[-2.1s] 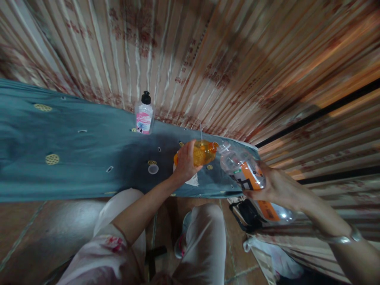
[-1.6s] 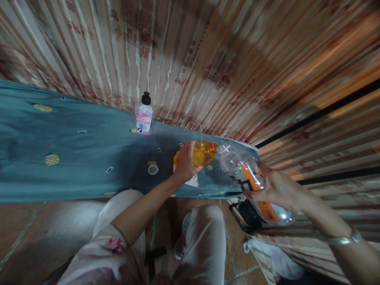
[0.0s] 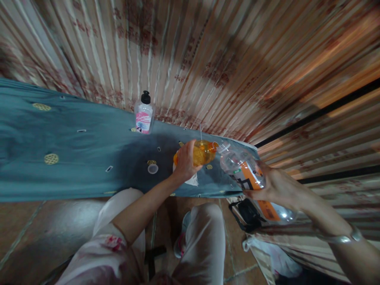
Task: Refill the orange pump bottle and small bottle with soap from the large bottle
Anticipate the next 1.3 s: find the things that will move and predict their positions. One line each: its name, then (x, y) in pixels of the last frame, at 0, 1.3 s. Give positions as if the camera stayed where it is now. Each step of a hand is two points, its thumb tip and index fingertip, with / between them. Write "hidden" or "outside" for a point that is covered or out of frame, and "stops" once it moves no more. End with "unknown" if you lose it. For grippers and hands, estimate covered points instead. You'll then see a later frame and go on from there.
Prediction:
large clear bottle with orange label: (256, 184) (247, 183)
right hand: (243, 189)/(250, 173) (237, 188)/(241, 172)

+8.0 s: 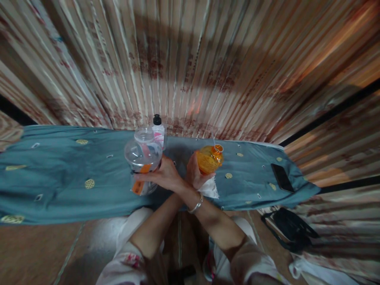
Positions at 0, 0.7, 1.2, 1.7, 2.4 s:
large clear bottle with orange label: hidden (229, 199) (246, 191) (259, 186) (268, 183)

